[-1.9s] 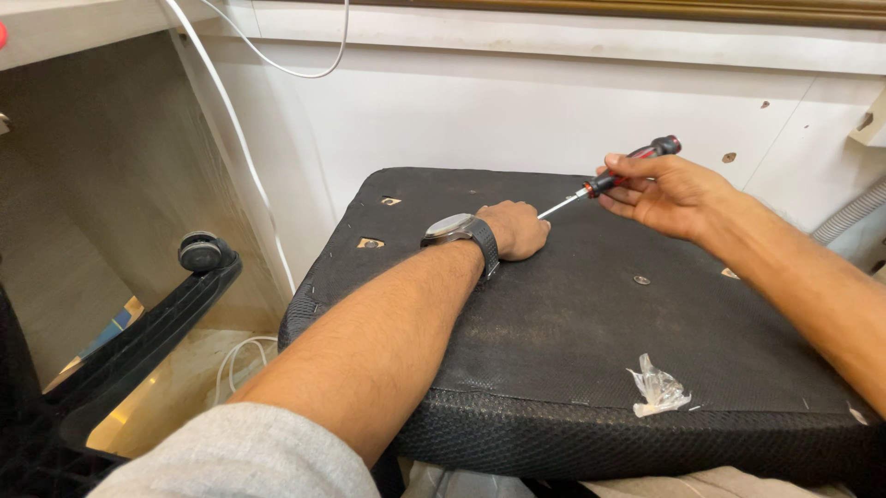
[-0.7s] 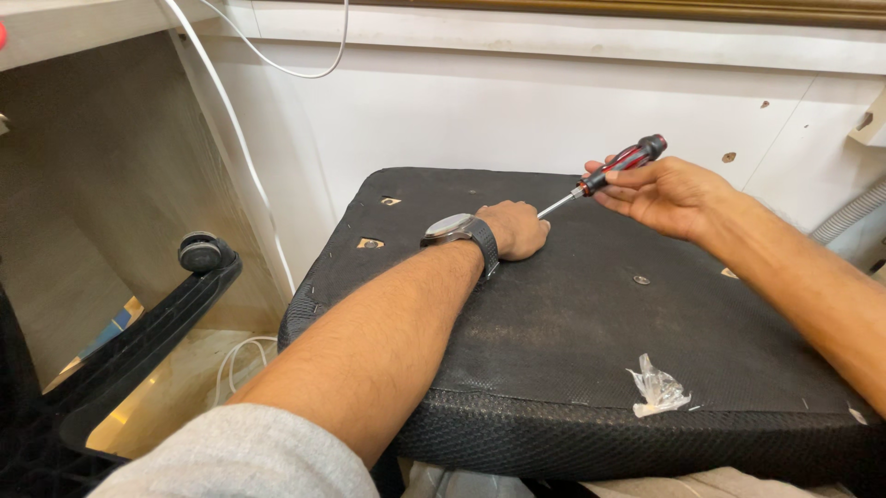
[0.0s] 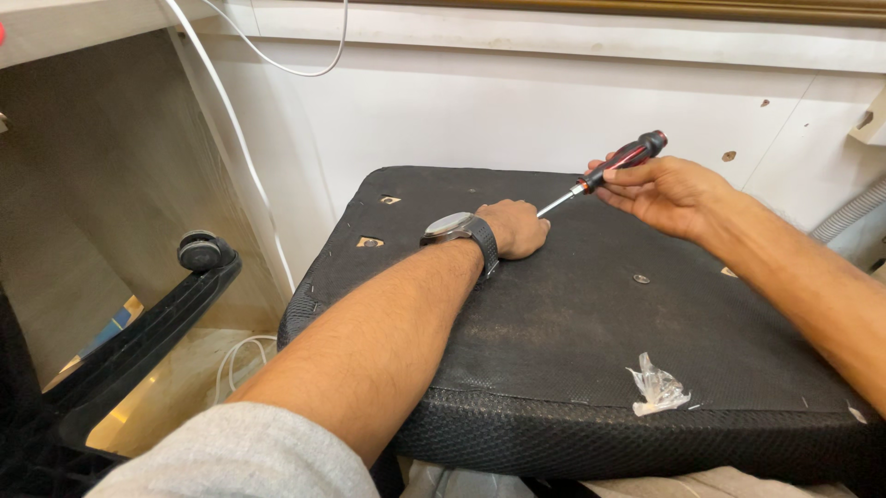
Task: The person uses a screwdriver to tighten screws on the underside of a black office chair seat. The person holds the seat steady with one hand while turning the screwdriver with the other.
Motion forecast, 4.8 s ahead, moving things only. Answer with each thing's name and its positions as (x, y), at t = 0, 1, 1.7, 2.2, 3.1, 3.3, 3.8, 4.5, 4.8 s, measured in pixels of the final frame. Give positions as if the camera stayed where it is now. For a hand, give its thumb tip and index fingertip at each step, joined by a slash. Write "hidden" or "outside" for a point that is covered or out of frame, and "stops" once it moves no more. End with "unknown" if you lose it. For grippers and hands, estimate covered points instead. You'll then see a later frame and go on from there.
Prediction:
red and black screwdriver: (601, 174) (612, 181) (613, 181) (616, 178) (618, 180) (607, 175) (612, 179) stops
left hand: (545, 224)/(529, 236) (554, 156)/(575, 155) (574, 234)/(542, 224) (557, 226)/(536, 242) stops
right hand: (612, 167)/(612, 163) (628, 172)/(622, 169) (621, 161)/(618, 165) (622, 151)/(625, 157) (618, 159)/(622, 164) stops

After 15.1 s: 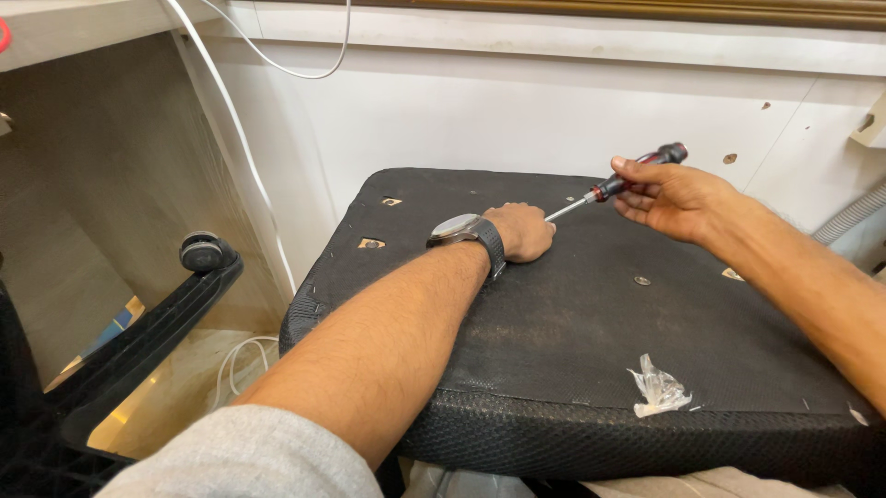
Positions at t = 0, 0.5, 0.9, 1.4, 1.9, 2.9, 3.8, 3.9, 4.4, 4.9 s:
left hand: (550, 228)/(537, 240) (549, 227)/(537, 241) (549, 228)/(537, 240) (550, 228)/(537, 241) (550, 227)/(536, 239) (550, 228)/(537, 238) (556, 162)/(582, 159) (567, 171)/(585, 169) (567, 229)/(544, 212) (558, 228)/(542, 236)

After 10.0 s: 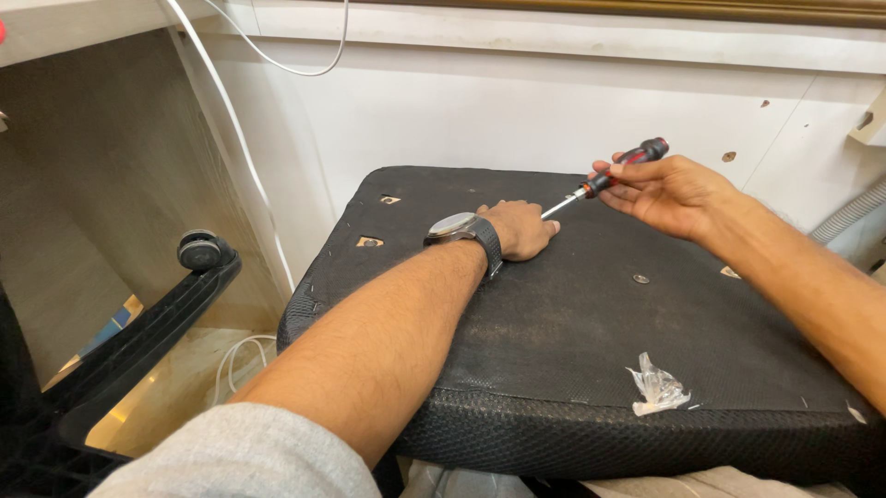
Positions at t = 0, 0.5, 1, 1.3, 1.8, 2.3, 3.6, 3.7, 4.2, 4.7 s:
red and black screwdriver: (604, 180) (607, 178) (605, 183) (624, 166) (597, 145) (592, 144) (604, 170) (616, 175) (600, 176) (607, 170)
left hand: (556, 226)/(539, 233) (557, 226)/(540, 233) (557, 226)/(539, 232) (556, 228)/(539, 232) (553, 221)/(549, 207) (569, 226)/(563, 209) (563, 228)/(546, 236) stops
right hand: (619, 164)/(617, 159) (615, 166)/(619, 165) (615, 165)/(619, 166) (636, 139)/(641, 145) (599, 132)/(602, 114) (597, 136)/(590, 120) (609, 153)/(609, 155) (612, 150)/(617, 157) (607, 154)/(604, 155) (608, 149)/(611, 152)

